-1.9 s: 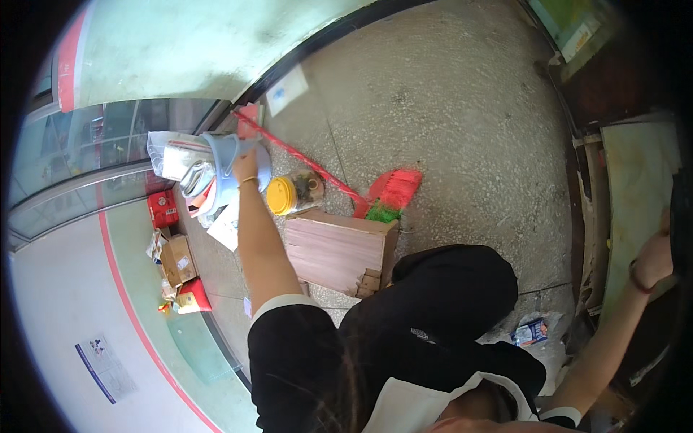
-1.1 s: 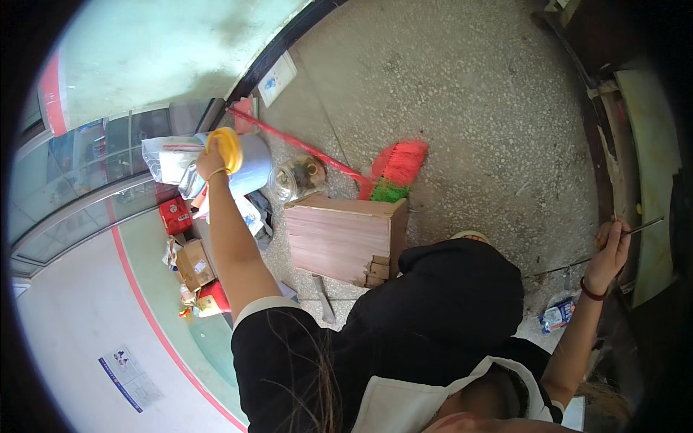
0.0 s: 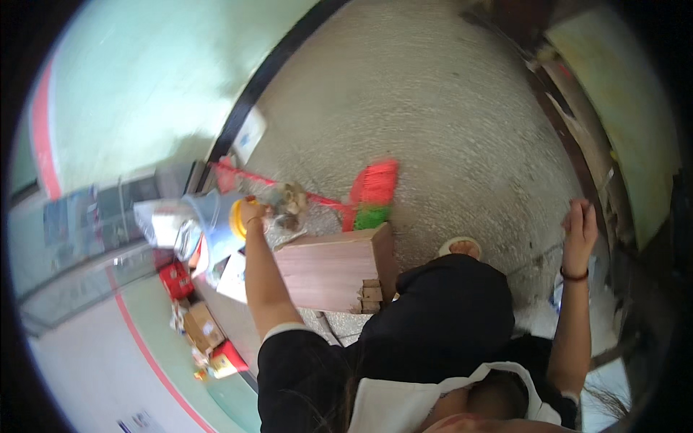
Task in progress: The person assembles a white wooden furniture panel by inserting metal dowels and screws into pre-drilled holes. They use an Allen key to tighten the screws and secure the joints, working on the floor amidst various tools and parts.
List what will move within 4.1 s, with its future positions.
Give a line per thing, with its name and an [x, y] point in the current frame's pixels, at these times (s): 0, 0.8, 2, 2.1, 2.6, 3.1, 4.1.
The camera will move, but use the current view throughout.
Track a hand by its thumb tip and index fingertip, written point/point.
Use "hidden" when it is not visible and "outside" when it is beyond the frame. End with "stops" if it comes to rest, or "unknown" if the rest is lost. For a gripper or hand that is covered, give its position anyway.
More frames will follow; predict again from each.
clear plastic jar of hardware: [284, 207] [569, 182] [559, 199] [559, 199] [559, 199] [559, 199] [551, 192]
yellow jar lid: [241, 218] [565, 219] hidden hidden [486, 160] stops
yellow-handled screwdriver: [599, 193] [591, 240] [580, 252] [561, 284] [534, 328] [536, 333] [539, 333]
small clear bag of screws: hidden hidden [608, 230] [618, 254] [534, 322] [525, 329] [540, 321]
left hand: [266, 205]/[254, 199] [553, 242]/[566, 235] [576, 208]/[563, 200] [593, 213]/[581, 218] [519, 324]/[517, 297] [514, 330]/[511, 318] [563, 179]/[551, 180]
right hand: [575, 205]/[570, 201] [572, 245]/[567, 246] [559, 264]/[553, 265] [550, 295]/[547, 297] [524, 328]/[521, 329] [525, 333]/[522, 334] [529, 333]/[530, 332]

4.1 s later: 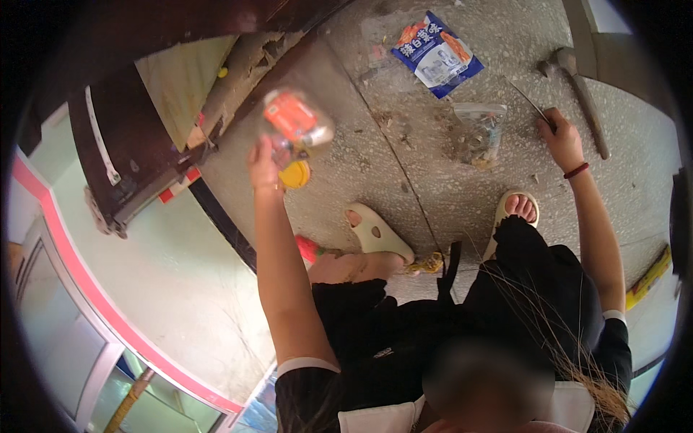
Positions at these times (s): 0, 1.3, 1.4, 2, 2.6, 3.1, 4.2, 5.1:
clear plastic jar of hardware: [295, 124] [297, 132] [296, 136] [407, 150] [418, 166] [408, 160] [402, 157] [293, 103]
left hand: [261, 133]/[271, 140] [196, 185]/[227, 149] [198, 193]/[234, 162] [372, 264]/[349, 224] [278, 209]/[341, 228] [326, 227]/[362, 237] [330, 226]/[356, 231] [306, 124]/[295, 128]
right hand: [541, 121]/[544, 117] [482, 109]/[455, 92] [472, 102]/[423, 108] [475, 73]/[413, 77] [488, 188]/[432, 57] [474, 200]/[428, 68] [463, 209]/[431, 83] [514, 181]/[513, 169]

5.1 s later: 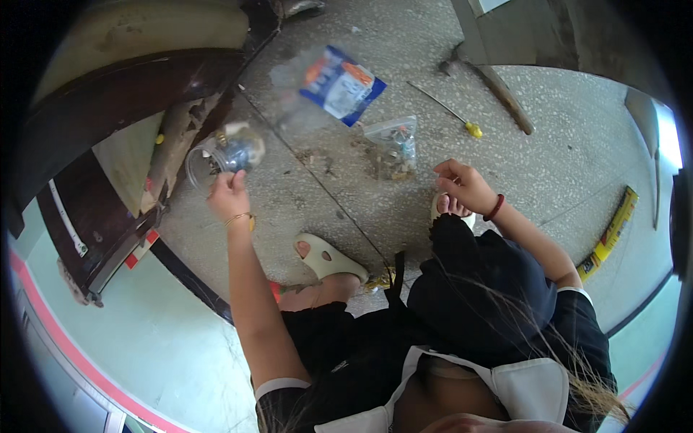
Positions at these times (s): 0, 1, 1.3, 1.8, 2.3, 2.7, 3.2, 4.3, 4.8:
small clear bag of screws: [391, 148] [414, 153] [414, 150] [417, 149] [419, 147] [419, 147] [408, 171] [396, 167] [394, 163]
left hand: [241, 172]/[233, 177] [405, 165]/[389, 168] [424, 166]/[411, 175] [412, 168]/[408, 169] [416, 168]/[414, 169] [417, 168]/[415, 168] [397, 201]/[389, 202] [378, 185]/[379, 192] [387, 181]/[382, 191]
right hand: [441, 183]/[439, 171] [420, 181]/[422, 178] [424, 172]/[421, 174] [424, 173]/[423, 174] [423, 182]/[426, 168] [427, 182]/[426, 169] [440, 171]/[444, 169] [405, 180]/[393, 165] [407, 167]/[402, 162]

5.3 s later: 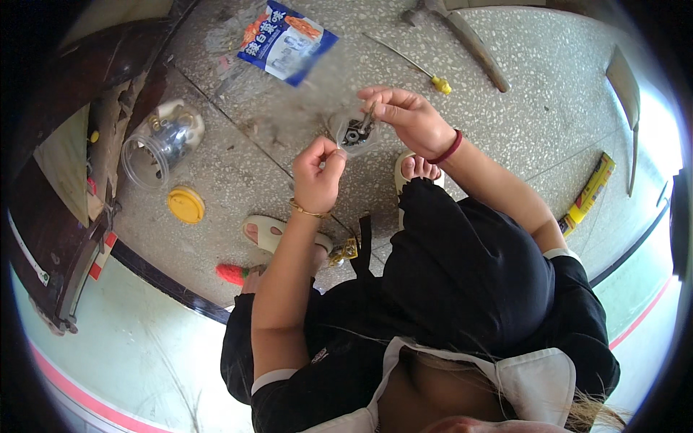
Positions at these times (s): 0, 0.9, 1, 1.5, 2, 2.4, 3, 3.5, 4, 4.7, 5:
small clear bag of screws: [354, 131] [353, 126] [360, 126] [358, 120] [362, 116] [353, 121] [341, 124] [340, 127] [341, 131] [343, 138] [344, 141]
left hand: [341, 152]/[336, 161] [352, 146]/[349, 154] [354, 149]/[351, 155] [360, 142]/[359, 149] [339, 131]/[329, 122] [333, 129]/[325, 121] [321, 130]/[320, 117] [318, 133]/[319, 123] [319, 131]/[311, 115] [337, 135]/[329, 129] [299, 132]/[299, 133]
right hand: [377, 106]/[367, 104] [379, 130]/[367, 115] [382, 131]/[364, 109] [389, 125]/[368, 103] [398, 122]/[375, 96] [378, 121]/[364, 109] [360, 133]/[351, 121] [352, 132]/[348, 123] [346, 138]/[343, 125] [347, 150]/[347, 135] [426, 78]/[436, 68]

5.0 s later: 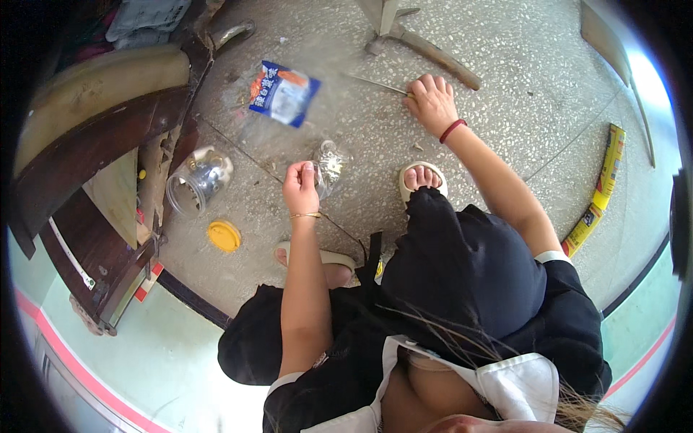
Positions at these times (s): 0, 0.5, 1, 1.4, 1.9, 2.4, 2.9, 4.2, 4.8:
yellow-handled screwdriver: [392, 89] [401, 151] [429, 149] [434, 147] [536, 81] outside [485, 5] outside outside
small metal screw: [332, 162] [313, 141] [335, 128] [390, 111] [499, 69] outside hidden hidden [227, 9]
white wooden door panel: [381, 15] [381, 15] [381, 15] [381, 15] [381, 15] outside outside outside outside
left hand: [308, 164]/[310, 166] [289, 142]/[299, 139] [319, 132]/[329, 117] [386, 115]/[391, 106] [486, 77]/[473, 51] outside outside [256, 28]/[218, 0] [211, 44]/[185, 34]
right hand: [407, 98]/[412, 86] [436, 160]/[435, 150] [470, 165]/[480, 146] [466, 165]/[460, 155] [502, 91]/[532, 63] outside outside [310, 2]/outside [247, 24]/outside

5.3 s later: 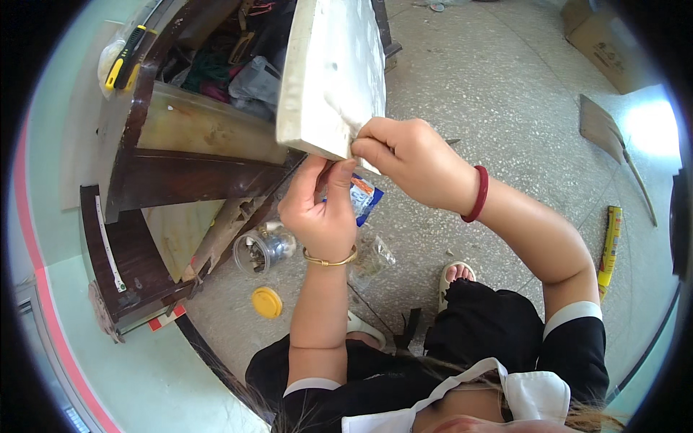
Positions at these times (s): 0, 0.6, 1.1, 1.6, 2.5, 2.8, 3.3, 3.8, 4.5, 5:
yellow-handled screwdriver: hidden hidden [461, 109] [445, 132] [432, 226] [400, 233] [396, 245] stops
white wooden door panel: [336, 74] [338, 79] [339, 77] [334, 82] [239, 104] [210, 114] [210, 114] [210, 114] hidden hidden
yellow-green marbled panel: [182, 233] [182, 233] [182, 233] [182, 233] [182, 233] [182, 233] [182, 233] [128, 274] [141, 224] [146, 225]
left hand: [347, 160]/[329, 146] [351, 161]/[332, 146] [352, 159]/[335, 148] [351, 155]/[337, 152] [274, 205]/[272, 188] [230, 261]/[226, 253] [233, 239]/[233, 235] [134, 256]/[130, 242] [179, 197]/[173, 199] [167, 192]/[162, 194]
right hand: [358, 149]/[365, 151] [362, 148]/[368, 142] [392, 148]/[384, 133] [363, 145]/[371, 136] [443, 230]/[450, 230] [426, 240]/[422, 231] [380, 225]/[372, 215] [183, 202]/[163, 203] [168, 192]/[160, 211] [171, 192]/[164, 208]

